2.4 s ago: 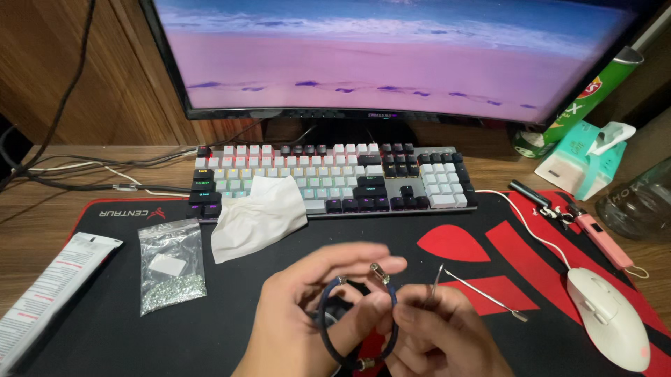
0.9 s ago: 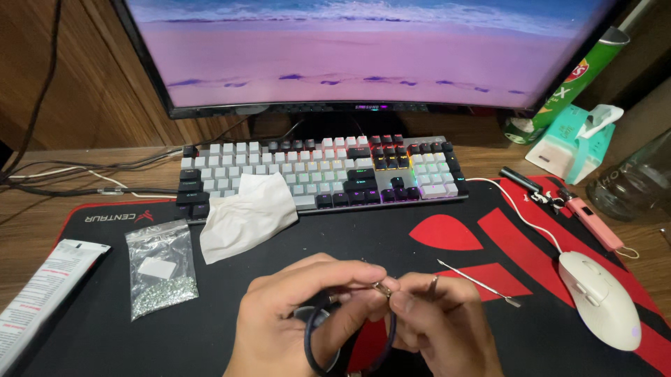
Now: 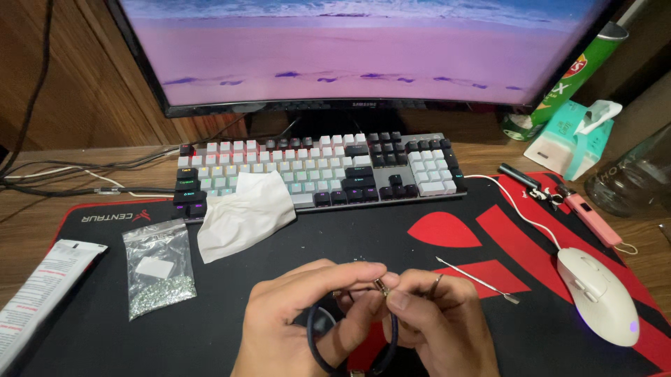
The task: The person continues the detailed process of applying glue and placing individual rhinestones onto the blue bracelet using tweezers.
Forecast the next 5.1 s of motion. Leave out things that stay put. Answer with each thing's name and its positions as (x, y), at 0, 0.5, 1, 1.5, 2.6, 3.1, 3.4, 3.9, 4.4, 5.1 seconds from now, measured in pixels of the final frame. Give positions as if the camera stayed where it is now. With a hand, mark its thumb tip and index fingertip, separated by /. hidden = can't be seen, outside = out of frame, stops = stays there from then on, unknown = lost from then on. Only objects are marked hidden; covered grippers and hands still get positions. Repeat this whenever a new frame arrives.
blue cord bracelet with metal clasp: (352, 330) (351, 329) (371, 318) (397, 293) (358, 307) (340, 320) (345, 322) (356, 320) (346, 319) (305, 311)
metal tweezers: (433, 289) (431, 289) (428, 273) (428, 269) (516, 295) (467, 339) (450, 331) (443, 334) (447, 335) (429, 316)
left hand: (377, 295)/(382, 272) (378, 300)/(378, 272) (374, 291)/(383, 264) (373, 288)/(384, 258) (369, 290)/(376, 267) (368, 291)/(370, 271) (366, 290)/(370, 265) (366, 289)/(369, 265) (361, 288)/(364, 263) (327, 272)/(331, 245)
right hand: (393, 297)/(396, 311) (392, 296)/(390, 310) (394, 285)/(387, 306) (400, 283)/(390, 314) (509, 287)/(462, 265) (433, 320)/(415, 304) (416, 315)/(407, 305) (415, 313)/(403, 305) (403, 311)/(396, 305) (373, 290)/(362, 291)

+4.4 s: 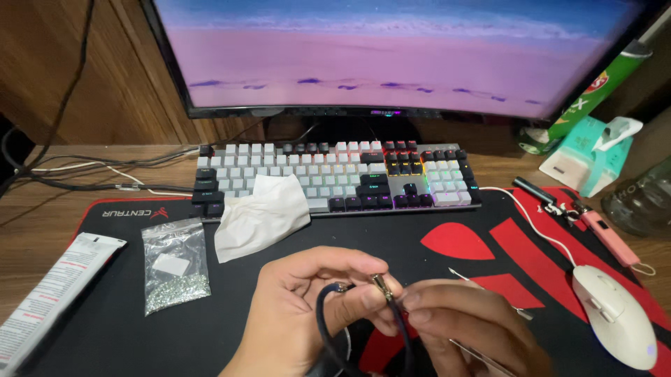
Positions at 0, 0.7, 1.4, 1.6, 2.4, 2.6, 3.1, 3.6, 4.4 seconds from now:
blue cord bracelet with metal clasp: (363, 327) (323, 317) (323, 313) (325, 316) (325, 315) (326, 316) (328, 318) (332, 319) (334, 318)
metal tweezers: (465, 349) (451, 329) (462, 325) (457, 325) (440, 331) (437, 337) (438, 337) (440, 332) (439, 330)
left hand: (379, 296)/(381, 272) (347, 279)/(351, 252) (352, 278)/(356, 252) (354, 280)/(357, 253) (359, 279)/(358, 259) stops
right hand: (420, 322)/(413, 316) (394, 300)/(383, 300) (393, 302)/(381, 298) (401, 300)/(389, 297) (400, 312)/(385, 292) (402, 319)/(388, 293) (400, 316)/(390, 293) (401, 316)/(387, 292) (403, 310)/(387, 289)

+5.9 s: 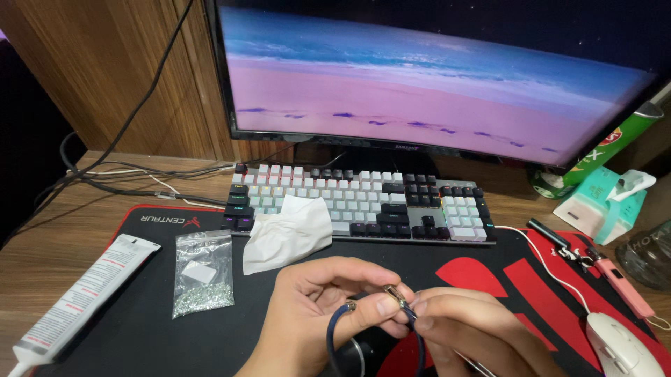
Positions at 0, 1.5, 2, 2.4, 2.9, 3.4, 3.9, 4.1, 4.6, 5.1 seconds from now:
blue cord bracelet with metal clasp: (374, 337) (366, 319) (379, 334) (378, 331) (372, 322) (369, 319) (373, 323) (367, 315) (363, 306) (372, 318)
metal tweezers: (467, 358) outside (482, 362) (486, 367) (484, 355) (475, 324) (458, 304) (463, 297) (432, 267) (440, 278)
left hand: (393, 305)/(393, 285) (394, 296)/(397, 281) (408, 318)/(411, 300) (407, 314)/(409, 301) (402, 304)/(403, 290) (397, 298)/(398, 286) (399, 300)/(401, 287) (392, 292)/(390, 280) (385, 283)/(387, 272) (384, 286)/(382, 271)
right hand: (427, 332)/(414, 316) outside/(436, 374) (449, 341)/(449, 336) (447, 347)/(448, 342) (448, 340)/(454, 329) (442, 321)/(441, 313) (424, 309)/(421, 303) (432, 297)/(429, 298) (420, 289)/(457, 303) (408, 300)/(399, 306)

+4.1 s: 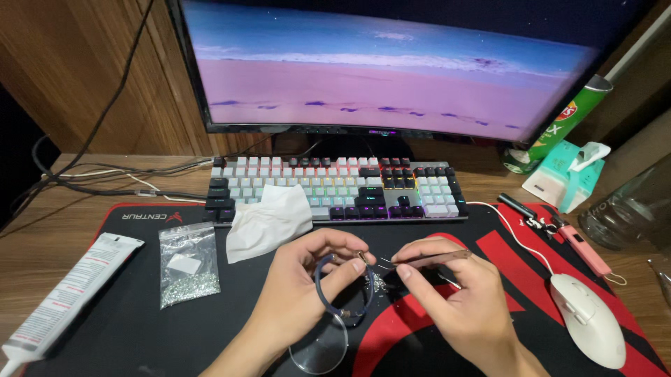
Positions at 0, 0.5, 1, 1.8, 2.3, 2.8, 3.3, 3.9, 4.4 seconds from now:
blue cord bracelet with metal clasp: (344, 286) (339, 277) (347, 286) (393, 271) (389, 263) (392, 246) (384, 276) (380, 273) (379, 276)
metal tweezers: (428, 261) (406, 241) stops
left hand: (366, 263)/(364, 253) (358, 255)/(360, 245) (356, 256)/(354, 243) (381, 276)/(373, 254) (380, 280)/(369, 256) (379, 287)/(371, 246) (371, 267)/(369, 250) (373, 267)/(371, 250) (371, 270)/(363, 240)
right hand: (403, 265)/(400, 266) (397, 263)/(431, 272) (380, 268)/(372, 275) (396, 284)/(404, 275) (396, 292)/(396, 281) (404, 280)/(402, 271) (392, 282)/(394, 278) (388, 282)/(391, 276) (401, 272)/(394, 273)

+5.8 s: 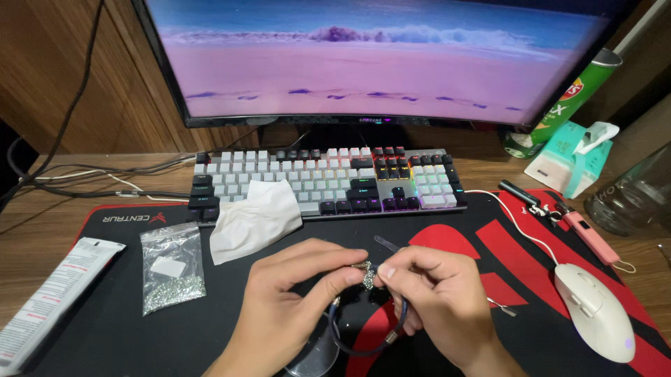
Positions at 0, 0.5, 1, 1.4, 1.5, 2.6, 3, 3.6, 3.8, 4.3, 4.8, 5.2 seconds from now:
blue cord bracelet with metal clasp: (369, 312) (369, 319) (374, 322) (361, 289) (354, 277) (372, 237) (384, 222) (359, 258) (340, 272) (311, 269) (310, 257) (310, 249)
metal tweezers: (389, 245) (389, 245) (389, 245) (389, 245) (389, 245) (389, 245) (389, 245) (389, 245) (389, 245) (389, 245) (389, 245) (390, 261)
left hand: (359, 273)/(367, 260) (362, 284)/(362, 264) (362, 288)/(363, 273) (355, 273)/(355, 268) (351, 268)/(353, 265) (360, 279)/(354, 256) (351, 274)/(344, 234) (346, 265)/(353, 228) (345, 259)/(346, 237) (341, 251)/(346, 244) (337, 248)/(344, 234) (335, 241)/(342, 220)
right hand: (384, 267)/(380, 288) (380, 272)/(378, 294) (379, 277)/(378, 300) (387, 261)/(374, 283) (384, 271)/(368, 259) (392, 257)/(379, 270) (405, 250)/(389, 256) (376, 276)/(376, 263) (366, 287)/(367, 278) (447, 295)/(443, 274) (424, 269)/(423, 250) (411, 266)/(412, 261)

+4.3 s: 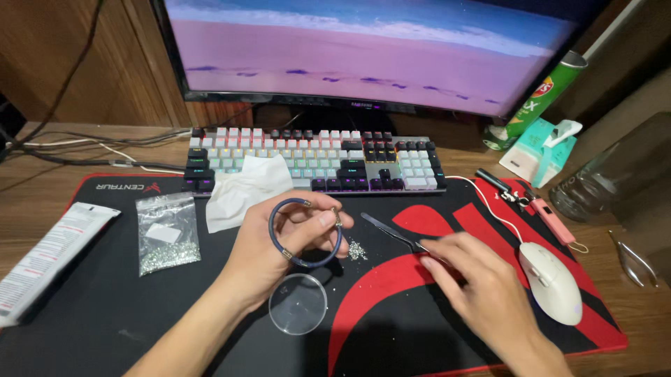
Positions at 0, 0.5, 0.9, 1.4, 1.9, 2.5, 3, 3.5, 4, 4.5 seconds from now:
blue cord bracelet with metal clasp: (305, 232) (304, 224) (303, 217) stops
metal tweezers: (395, 234) (395, 234) (379, 229) (396, 221) (390, 229) (379, 233) (372, 236) (379, 237) (392, 225) (390, 224)
left hand: (334, 216)/(338, 212) (330, 215)/(336, 204) (327, 209)/(334, 193) (330, 212)/(335, 204) (324, 205)/(330, 199) (326, 206)/(332, 200) stops
right hand: (425, 263)/(423, 245) (406, 242)/(405, 226) (394, 242)/(394, 238) (395, 236)/(390, 231) (387, 247)/(385, 239) (374, 249)/(371, 250) (367, 249)/(365, 252) (371, 252)/(368, 254) (385, 240)/(377, 245) (386, 238)/(379, 245)

